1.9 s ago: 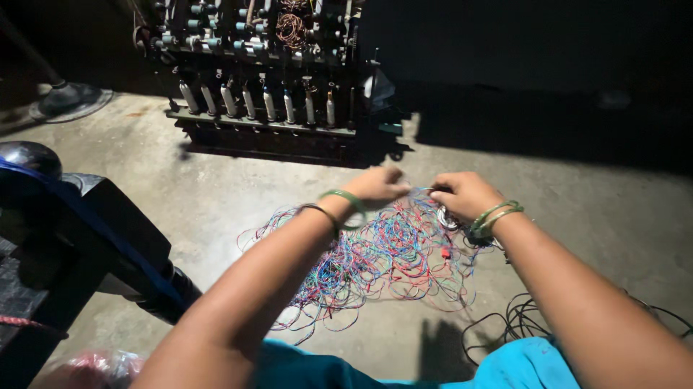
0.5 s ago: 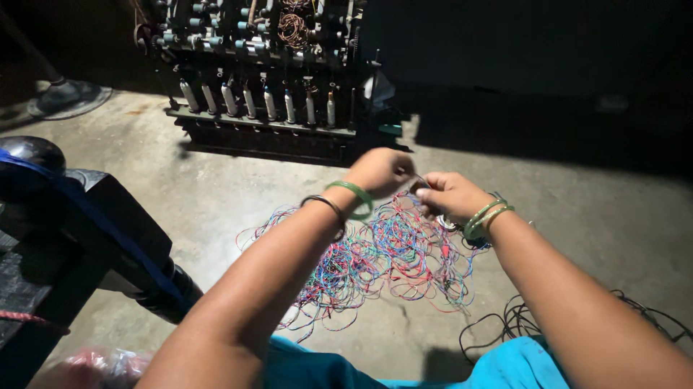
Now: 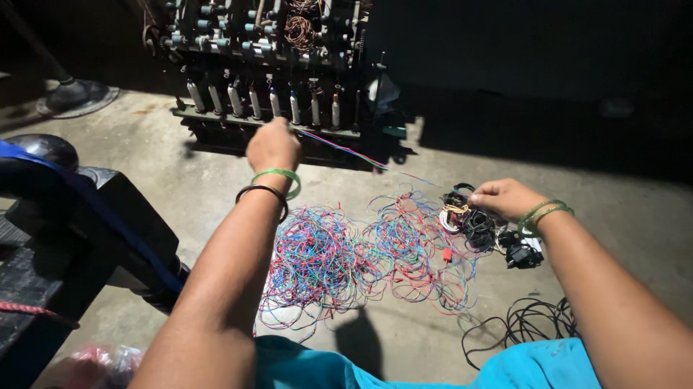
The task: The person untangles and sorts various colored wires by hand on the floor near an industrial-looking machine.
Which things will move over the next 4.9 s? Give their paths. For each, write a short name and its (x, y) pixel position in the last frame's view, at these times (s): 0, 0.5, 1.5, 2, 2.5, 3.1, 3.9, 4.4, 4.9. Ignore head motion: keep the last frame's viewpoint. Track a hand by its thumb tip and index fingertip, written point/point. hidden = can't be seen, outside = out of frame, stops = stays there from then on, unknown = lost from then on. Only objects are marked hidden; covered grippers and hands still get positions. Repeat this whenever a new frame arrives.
twisted multicolored wire strand: (374, 162) (420, 184) (374, 162) (434, 183) (428, 190) (390, 171) (435, 195) (422, 192) (421, 178)
left hand: (286, 130)/(284, 132) (409, 181)/(406, 178) (269, 129)/(270, 133) (368, 154)/(363, 152) (427, 189)/(429, 179) (324, 146)/(318, 149) (370, 173)/(368, 164) (399, 188)/(399, 185) (384, 179)/(386, 176)
right hand: (468, 200)/(469, 208) (428, 188)/(433, 192) (469, 200)/(467, 210) (452, 188)/(447, 196) (431, 195)/(426, 202) (461, 195)/(458, 207) (444, 203)/(441, 204) (438, 201)/(439, 205) (456, 187)/(453, 190)

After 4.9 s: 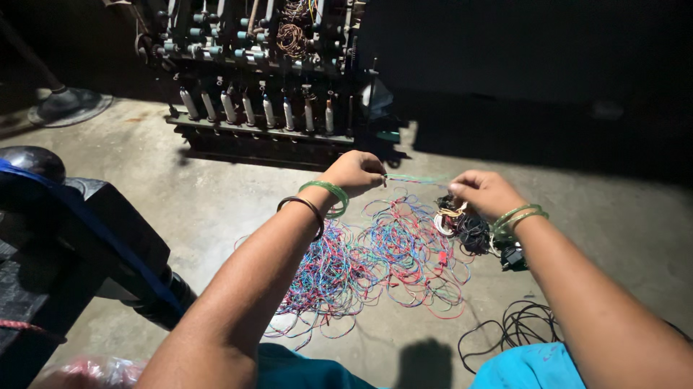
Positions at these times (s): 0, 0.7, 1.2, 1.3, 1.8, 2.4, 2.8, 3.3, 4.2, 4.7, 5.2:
twisted multicolored wire strand: (417, 179) (416, 182) (422, 180) (422, 190) (438, 185) (434, 187) (442, 174) (443, 133) (435, 138) (433, 148) (470, 143)
left hand: (380, 180)/(382, 177) (409, 172)/(411, 175) (400, 184)/(400, 192) (408, 185)/(409, 193) (386, 222)/(399, 214) (374, 213)/(379, 210) (400, 208)/(403, 199) (397, 155)/(416, 136) (420, 160)/(436, 146) (422, 152)/(431, 144) (457, 142)/(463, 136)
right hand: (452, 187)/(449, 191) (420, 192)/(415, 191) (458, 176)/(453, 171) (447, 186)/(439, 173) (480, 163)/(477, 168) (493, 165)/(482, 168) (483, 164)/(472, 162) (482, 160)/(473, 159) (429, 180)/(436, 154) (434, 168)/(432, 165) (447, 170)/(445, 168)

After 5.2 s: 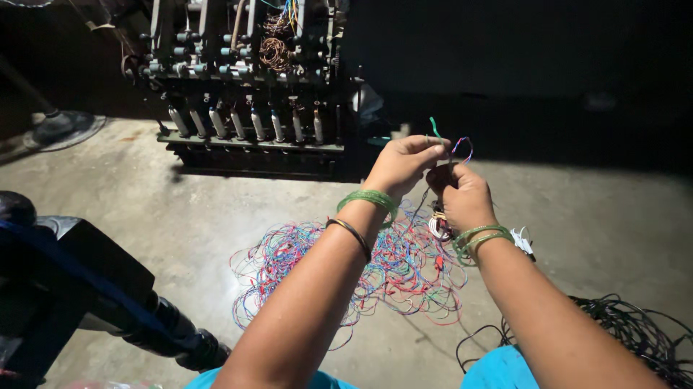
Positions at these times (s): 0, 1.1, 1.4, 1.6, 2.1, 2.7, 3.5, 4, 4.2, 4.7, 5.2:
twisted multicolored wire strand: (455, 149) (438, 172) (444, 174) (438, 168) (436, 168) (427, 169) (422, 171) (430, 177) stops
left hand: (441, 149)/(448, 143) (423, 147)/(424, 145) (458, 156)/(453, 156) (447, 151)/(441, 148) (431, 165)/(434, 157) (426, 176)/(417, 172) (417, 181)/(402, 172) (368, 162)/(365, 167) (397, 174)/(397, 173) (419, 168)/(425, 164) (421, 185)/(415, 177)
right hand: (433, 178)/(431, 176) (435, 188)/(482, 161) (418, 190)/(422, 174) (431, 181)/(428, 184) (430, 183)/(425, 180) (429, 175)/(426, 177) (418, 180)/(417, 186) (426, 178)/(426, 180) (432, 177)/(430, 177) (434, 174)/(430, 177) (428, 180)/(426, 183)

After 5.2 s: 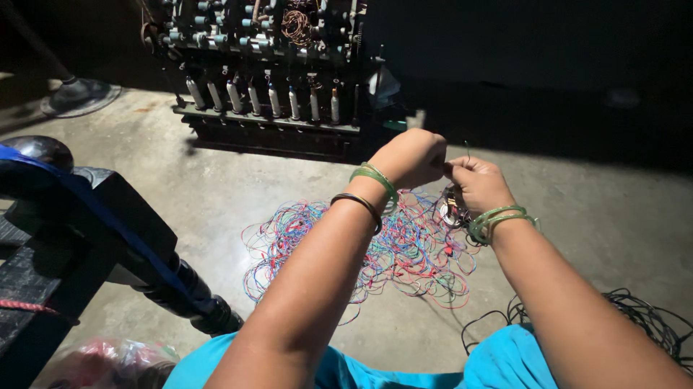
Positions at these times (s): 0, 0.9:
left hand: (441, 171)/(435, 163) (429, 156)/(422, 143)

